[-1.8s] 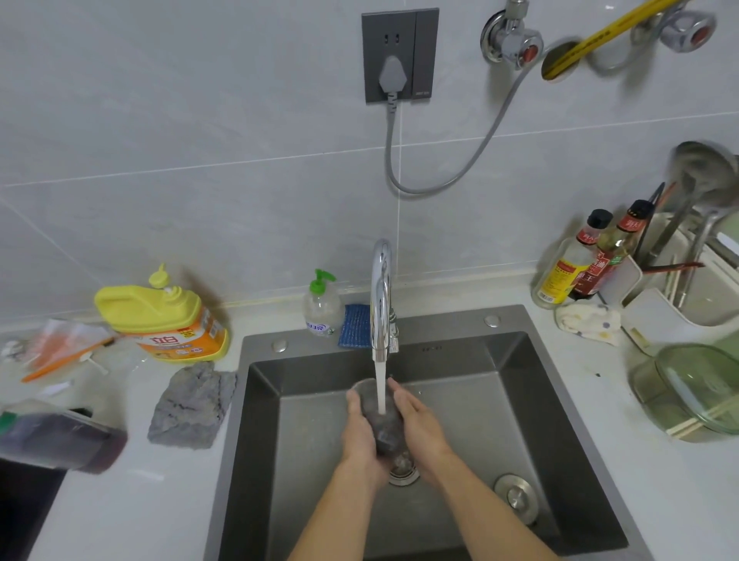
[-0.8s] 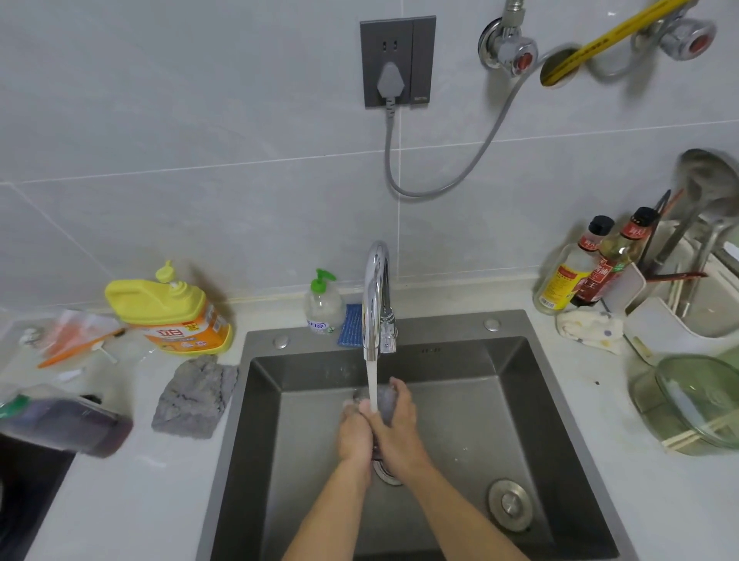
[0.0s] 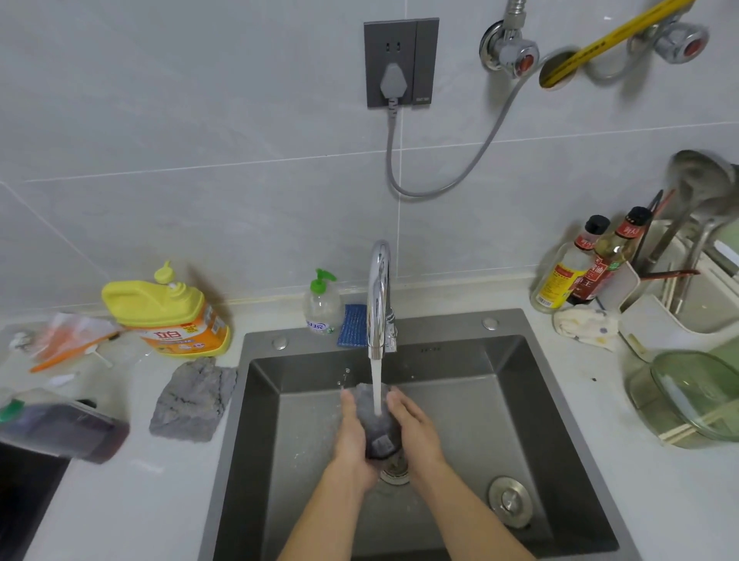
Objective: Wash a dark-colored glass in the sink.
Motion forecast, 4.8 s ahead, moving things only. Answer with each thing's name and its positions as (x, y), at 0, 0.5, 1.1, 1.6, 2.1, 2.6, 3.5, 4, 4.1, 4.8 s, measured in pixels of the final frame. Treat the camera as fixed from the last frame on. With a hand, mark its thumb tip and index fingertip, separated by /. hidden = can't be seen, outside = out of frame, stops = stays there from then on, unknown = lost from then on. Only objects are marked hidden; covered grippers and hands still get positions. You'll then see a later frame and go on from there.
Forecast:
left hand: (355, 387)/(392, 410) (384, 399)/(389, 414) (363, 390)/(387, 410) (366, 389)/(385, 405) (362, 388)/(385, 405) (363, 387)/(388, 413) (363, 390)/(388, 411) (359, 390)/(390, 410) (364, 392)/(392, 410) (368, 413)/(390, 431)
right hand: (382, 400)/(386, 390) (388, 400)/(384, 418) (360, 424)/(369, 447) (362, 411)/(361, 428) (360, 416)/(355, 432) (363, 420)/(368, 447) (354, 430)/(357, 445) (357, 417)/(366, 436) (357, 422)/(360, 443) (361, 417)/(392, 381)

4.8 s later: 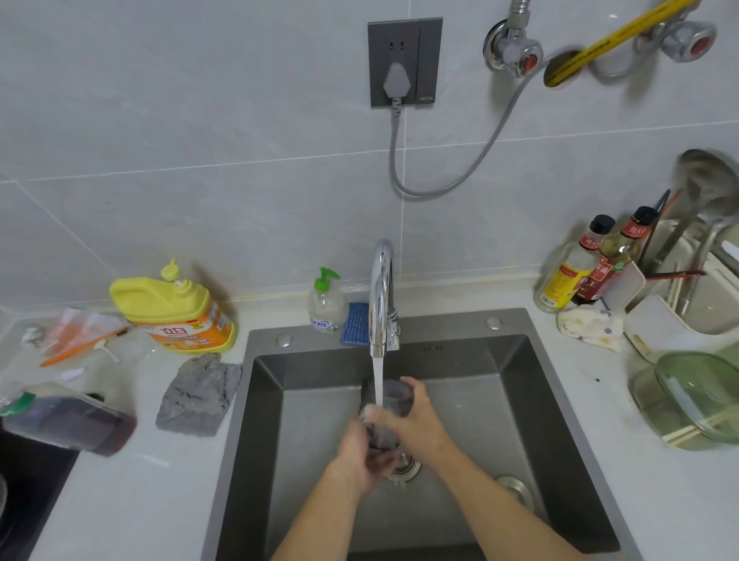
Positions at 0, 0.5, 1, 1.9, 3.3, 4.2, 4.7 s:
dark-tinted drinking glass: (386, 413) (384, 408) (376, 405) (380, 414) (380, 414) (388, 428) (381, 412)
left hand: (370, 411)/(392, 429) (365, 375)/(391, 385) (360, 384)/(387, 390) (374, 388)/(389, 402) (364, 409)/(391, 426) (385, 382)/(397, 412) (356, 374)/(374, 395)
right hand: (363, 415)/(394, 379) (381, 372)/(395, 379) (384, 370)/(387, 380) (384, 398)/(395, 412) (357, 427)/(387, 387) (394, 378)/(389, 406) (383, 389)/(404, 373)

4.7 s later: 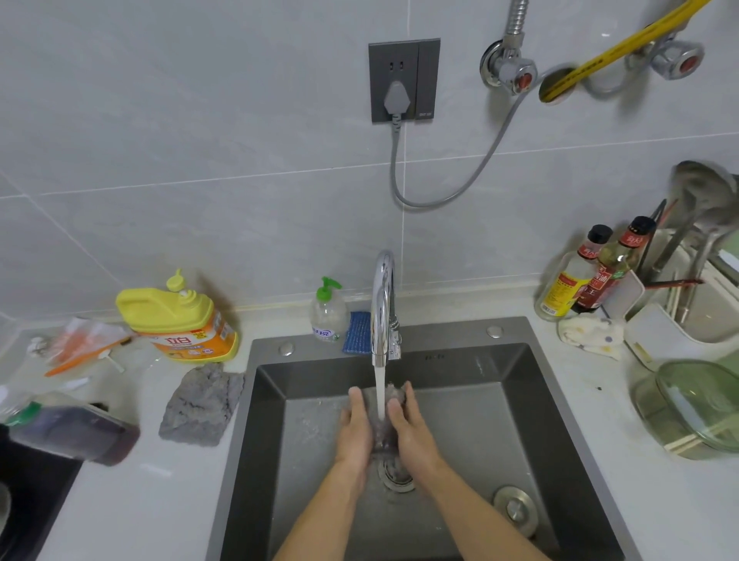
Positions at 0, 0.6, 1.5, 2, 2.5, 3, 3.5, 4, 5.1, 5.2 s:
dark-tinted drinking glass: (383, 421) (368, 430) (377, 446) (395, 456) (461, 440) (579, 472) outside hidden hidden hidden
left hand: (358, 383)/(376, 403) (384, 407)/(367, 420) (377, 410)/(395, 442) (404, 418)/(413, 455) (490, 486)/(442, 414) (593, 531)/(562, 426) outside unknown
right hand: (385, 398)/(406, 382) (393, 384)/(385, 373) (371, 406)/(366, 435) (400, 418)/(387, 443) (472, 481)/(469, 434) (558, 531)/(596, 455) outside unknown

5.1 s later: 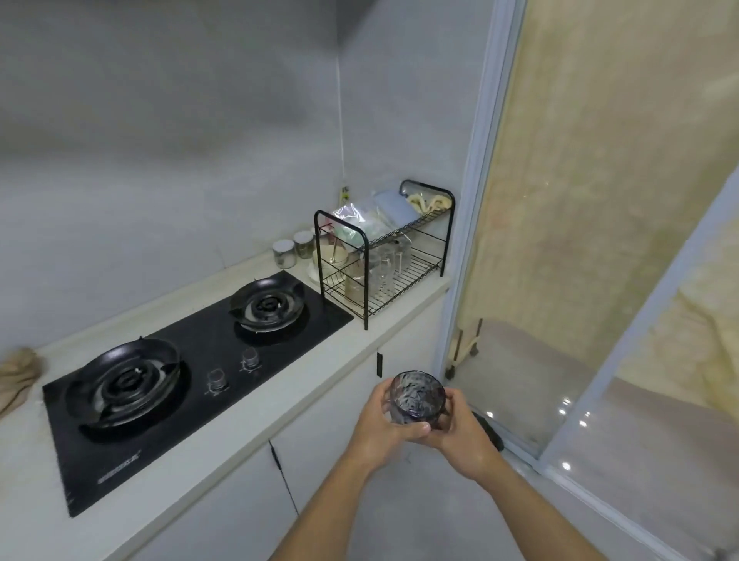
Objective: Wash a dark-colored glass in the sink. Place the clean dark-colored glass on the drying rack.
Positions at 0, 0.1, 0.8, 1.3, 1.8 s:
dark-tinted drinking glass: (416, 400) (423, 374) (445, 274) (416, 259) (407, 263)
left hand: (429, 437)/(406, 386) (436, 402)/(411, 359) (450, 270)/(445, 276) (409, 257)/(423, 260) (406, 261)/(415, 260)
right hand: (407, 438)/(429, 395) (418, 409)/(437, 371) (444, 278)/(451, 269) (416, 265)/(414, 252) (405, 271)/(407, 260)

